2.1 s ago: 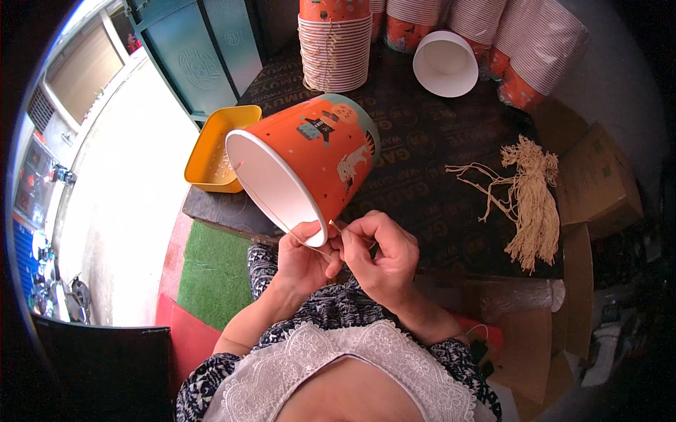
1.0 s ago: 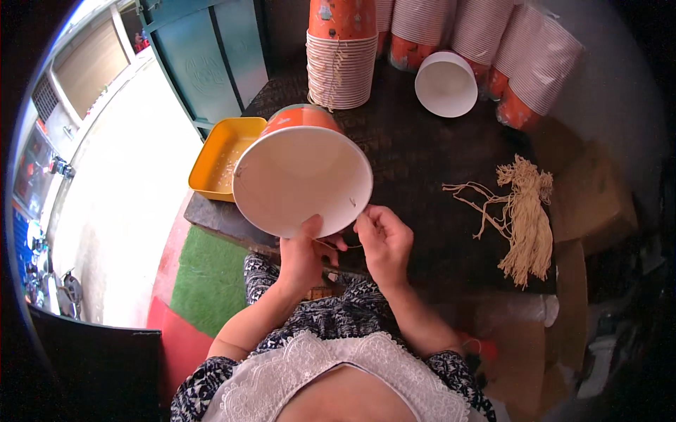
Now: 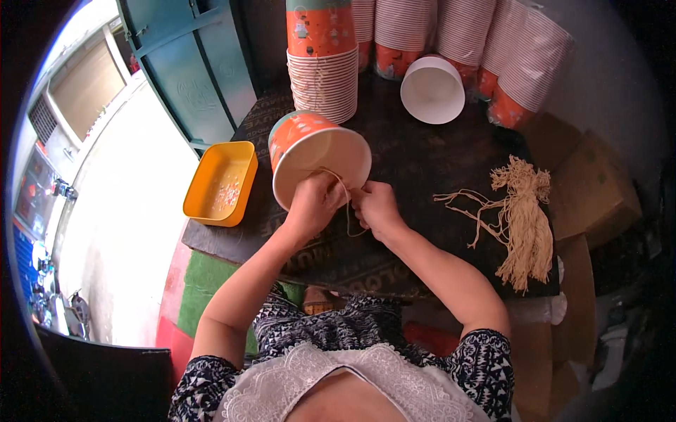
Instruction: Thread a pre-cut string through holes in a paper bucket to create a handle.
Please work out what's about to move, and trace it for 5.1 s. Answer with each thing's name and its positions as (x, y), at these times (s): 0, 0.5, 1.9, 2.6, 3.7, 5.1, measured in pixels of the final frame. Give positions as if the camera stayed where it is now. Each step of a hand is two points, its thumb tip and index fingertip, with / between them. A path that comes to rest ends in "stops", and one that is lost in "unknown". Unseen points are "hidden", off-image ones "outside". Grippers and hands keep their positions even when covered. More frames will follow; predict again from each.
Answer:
left hand: (348, 190)/(342, 187) (339, 187)/(342, 184) (349, 178)/(349, 174) (356, 188)/(352, 187) (349, 174)/(347, 178) (348, 180)/(345, 184)
right hand: (353, 190)/(354, 201) (351, 193)/(351, 200) (363, 186)/(361, 194) (362, 190)/(358, 194) (349, 230)/(354, 204) (547, 203)/(511, 180)

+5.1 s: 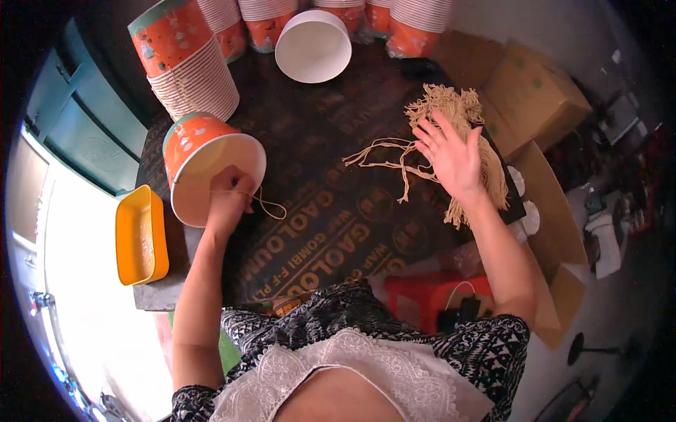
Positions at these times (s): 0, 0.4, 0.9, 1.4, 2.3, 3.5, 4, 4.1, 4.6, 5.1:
beige handle string: (255, 197) (251, 200) (249, 199) (251, 200) (255, 199) (249, 194) (247, 194) (246, 195) (238, 212) (241, 216)
loose beige string: (404, 171) (404, 171) (398, 173) (409, 146) hidden hidden hidden hidden hidden hidden
right hand: (478, 126)/(428, 112) (487, 132)/(427, 114) (412, 186)/(407, 178) (425, 119)/(417, 115) (261, 188)/(273, 187) (271, 194)/(274, 191) (265, 191)/(271, 182) (263, 193)/(269, 182) (262, 194)/(264, 191) (263, 182)/(268, 184)

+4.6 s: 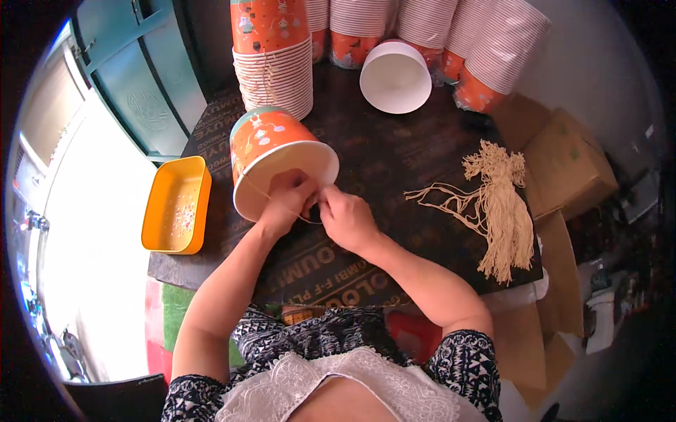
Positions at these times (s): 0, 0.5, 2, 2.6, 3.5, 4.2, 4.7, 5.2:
orange printed paper bucket: (282, 162) (288, 159) (290, 156) (292, 156) (292, 155) (291, 157) (295, 155) (297, 153)
left hand: (314, 182)/(314, 191) (321, 194)/(319, 198) (320, 199)/(319, 195) (322, 197)/(318, 196) (318, 197)/(317, 194) (319, 193)/(313, 187) (321, 195)/(315, 186) (315, 197)/(312, 189)
right hand: (323, 203)/(325, 200) (327, 192)/(330, 195) (332, 194)/(328, 184) (331, 190)/(331, 190) (332, 187)/(327, 181) (332, 191)/(325, 181) (334, 193)/(326, 187) (334, 195)/(329, 188)

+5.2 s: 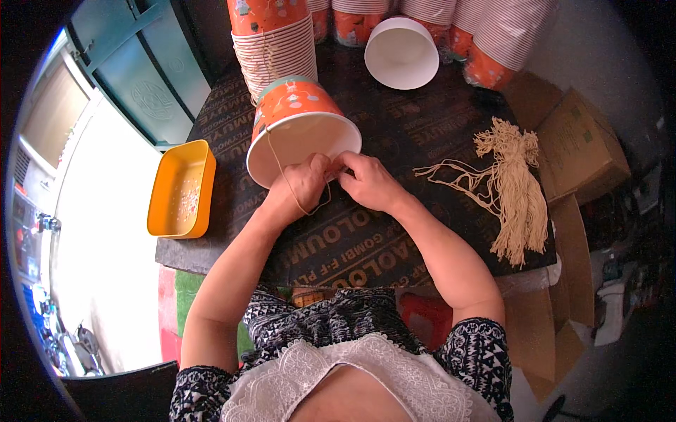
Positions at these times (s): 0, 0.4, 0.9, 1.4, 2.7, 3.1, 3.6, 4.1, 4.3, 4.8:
beige handle string: (300, 206) (297, 205) (298, 203) (299, 202) (296, 199) (301, 197) (300, 199) (310, 169) (312, 160) (310, 169)
right hand: (342, 173)/(336, 166) (340, 171)/(339, 167) (340, 172)/(338, 162) (340, 172)/(341, 168) (349, 183)/(342, 178) (348, 177)/(344, 173) (327, 204)/(327, 187) (344, 183)/(345, 176) (353, 176)/(345, 168) (346, 178)/(341, 174)

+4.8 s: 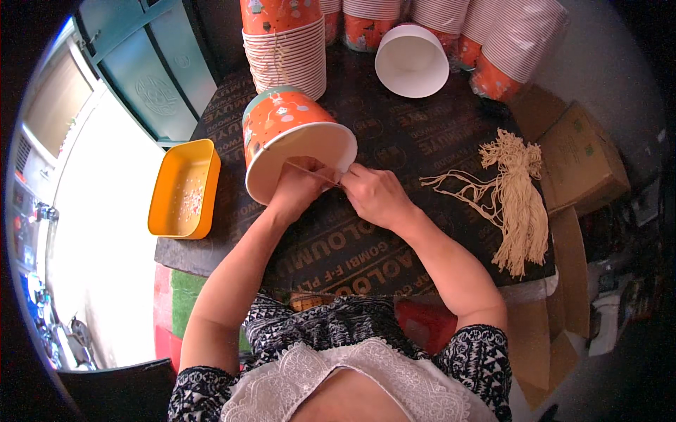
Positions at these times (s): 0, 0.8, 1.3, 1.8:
beige handle string: (315, 174) (314, 181) (323, 185) (316, 193)
left hand: (334, 173)/(331, 175) (333, 188)/(331, 184) (329, 179)/(325, 183) (332, 178)/(326, 182)
right hand: (351, 185)/(346, 181) (343, 184)/(344, 180) (375, 175)/(374, 180) (348, 179)/(348, 169)

